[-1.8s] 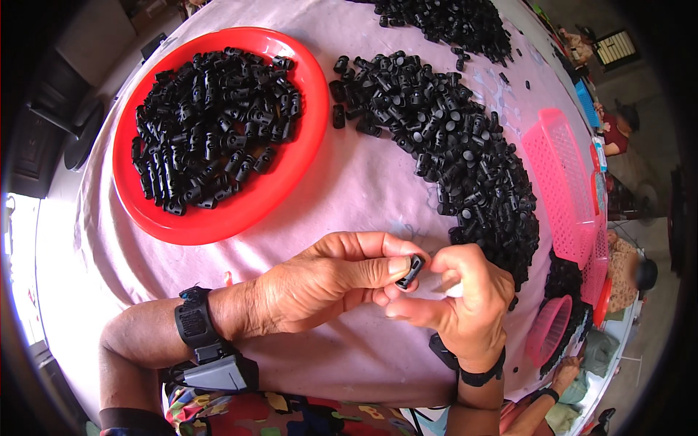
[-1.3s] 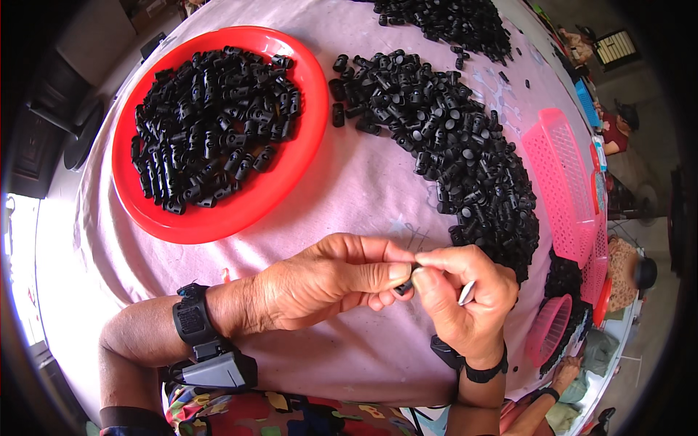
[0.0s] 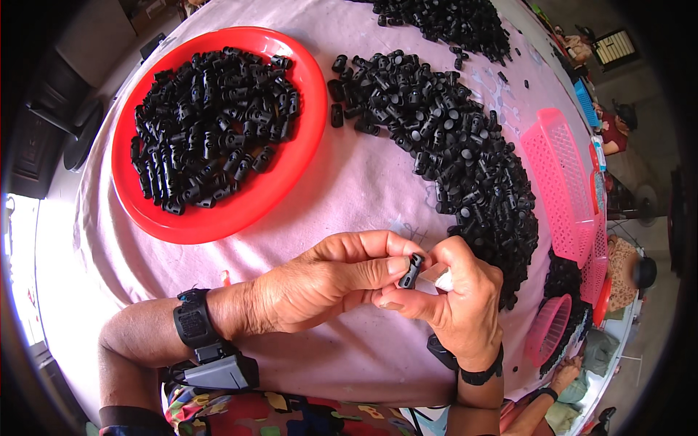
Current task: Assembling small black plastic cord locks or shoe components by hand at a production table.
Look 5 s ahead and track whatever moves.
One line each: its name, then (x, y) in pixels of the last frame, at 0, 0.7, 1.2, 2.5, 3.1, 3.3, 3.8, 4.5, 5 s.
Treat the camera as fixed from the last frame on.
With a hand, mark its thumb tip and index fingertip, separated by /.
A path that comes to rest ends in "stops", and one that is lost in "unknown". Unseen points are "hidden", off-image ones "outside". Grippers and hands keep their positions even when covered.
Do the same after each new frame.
black plastic cord lock: (411, 271) (411, 269) (411, 269) (399, 258) (402, 279) (399, 278) (397, 280) (420, 274) (414, 271)
small knife with white handle: (440, 278) (437, 275) (435, 276) (465, 280) (463, 282) (446, 285) (451, 291) (467, 291) (467, 283)
left hand: (403, 260)/(426, 259) (400, 258)/(424, 259) (403, 259)/(424, 258) (396, 255)/(413, 252) (398, 265)/(414, 265) (396, 263)/(412, 264) (397, 264)/(409, 274) (405, 278)/(428, 275) (391, 279)/(418, 261)
right hand: (380, 302)/(431, 270) (376, 297)/(435, 269) (375, 294)/(436, 271) (426, 256)/(448, 219) (415, 274)/(416, 249) (406, 278)/(406, 253) (410, 282)/(405, 251) (426, 276)/(425, 263) (420, 271)/(420, 249)

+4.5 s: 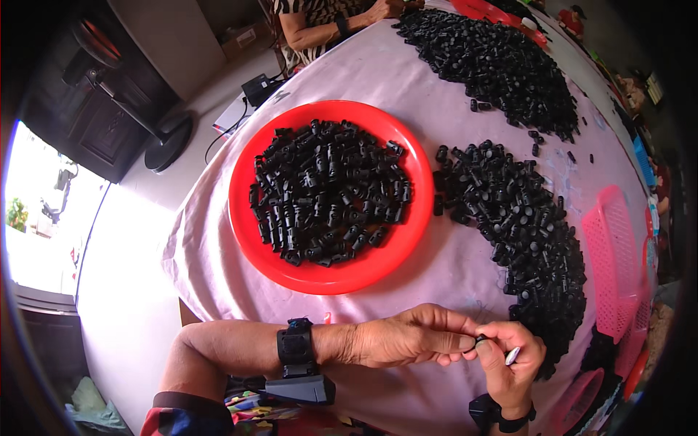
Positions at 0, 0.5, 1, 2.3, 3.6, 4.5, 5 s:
small knife with white handle: (511, 356) (513, 350) (513, 348) hidden (489, 345) (488, 345) (500, 354)
left hand: (467, 342)/(485, 341) (457, 342)/(479, 330) stops
right hand: (483, 342)/(484, 331) (479, 337)/(483, 320) (469, 346)/(490, 321) unknown

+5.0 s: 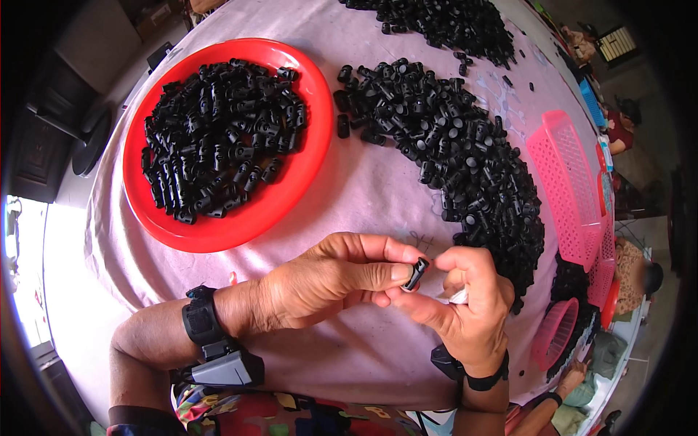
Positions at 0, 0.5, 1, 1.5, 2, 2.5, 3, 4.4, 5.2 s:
small knife with white handle: (456, 296) (475, 291) (461, 293) (463, 294) (464, 301) (445, 325) (444, 289) (437, 284) (437, 285)
left hand: (400, 273)/(419, 263) (405, 275)/(424, 269) (406, 278)/(423, 268) (400, 271)/(419, 258) (400, 255)/(418, 247) (402, 256)/(420, 253) (404, 262)/(429, 259) (406, 270)/(430, 263) (406, 271)/(430, 265)
right hand: (393, 299)/(440, 279) (430, 275)/(434, 254) (425, 277)/(426, 258) (428, 274)/(431, 256) (415, 283)/(432, 263) (405, 285)/(420, 269) (385, 306)/(435, 278) (382, 297)/(444, 284) (381, 299)/(440, 284)

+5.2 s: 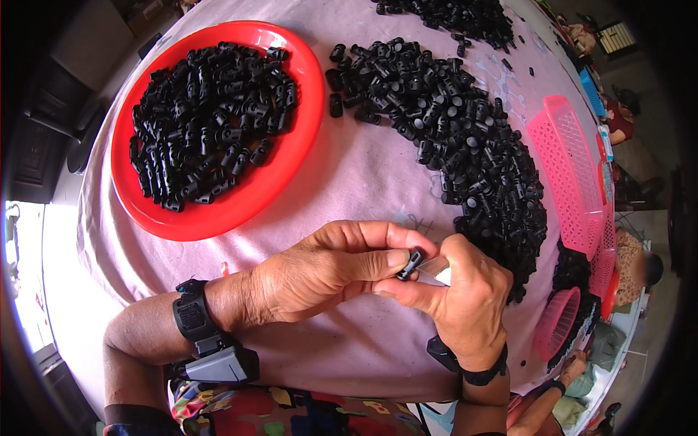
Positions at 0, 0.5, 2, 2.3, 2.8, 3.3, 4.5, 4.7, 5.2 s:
black plastic cord lock: (411, 264) (411, 264) (412, 264) (409, 253) (413, 263) (416, 262) (406, 248) (405, 253) hidden
small knife with white handle: (438, 271) hidden (437, 272) (455, 280) (472, 280) (466, 287) (428, 297) (451, 288) (485, 223)
left hand: (405, 256)/(430, 250) (407, 254)/(430, 249) (407, 255)/(430, 250) (401, 245)/(421, 237) (406, 250)/(423, 247) (401, 239)/(421, 246) (401, 240)/(419, 250) (404, 247)/(414, 255) (161, 97)/(212, 95)

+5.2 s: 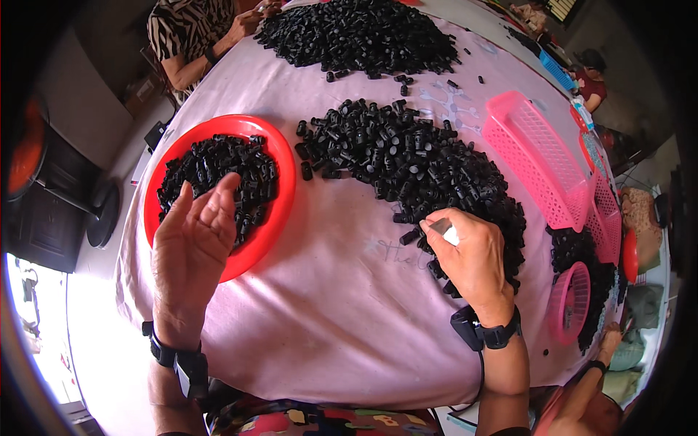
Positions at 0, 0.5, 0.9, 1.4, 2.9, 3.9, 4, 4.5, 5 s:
small knife with white handle: (447, 232) (447, 256) (438, 265) (438, 270) (415, 276) stops
black plastic cord lock: hidden (403, 273) (387, 272) stops
left hand: (185, 185)/(219, 180) (391, 263)/(398, 260) (372, 263)/(388, 261) (372, 269)/(389, 266) (375, 271)/(392, 263) (378, 271)/(400, 266) (377, 270)/(399, 265) unknown
right hand: (415, 218)/(423, 203) (408, 250)/(405, 254) (400, 261)/(390, 252) (400, 270)/(392, 251) (372, 302)/(413, 271) (373, 302)/(419, 275) stops

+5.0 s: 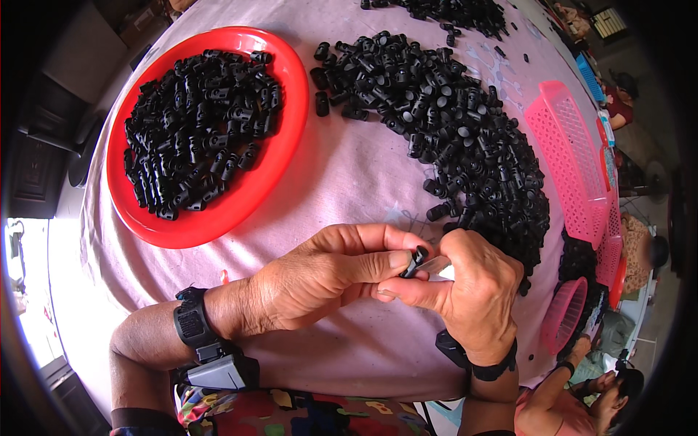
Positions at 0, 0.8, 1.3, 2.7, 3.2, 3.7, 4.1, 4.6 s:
small knife with white handle: (440, 267) (441, 271) hidden (474, 277) (467, 285) (465, 287) (450, 273) (446, 270)
black plastic cord lock: (414, 262) (415, 263) (415, 263) (410, 273) (415, 244) (413, 253) (417, 269) (415, 268)
left hand: (403, 257)/(425, 250) (403, 259)/(425, 250) (406, 255)/(427, 249) (405, 255)/(423, 255) (400, 244)/(419, 229) (400, 248)/(427, 242) (409, 264)/(434, 244) (407, 264)/(434, 246)

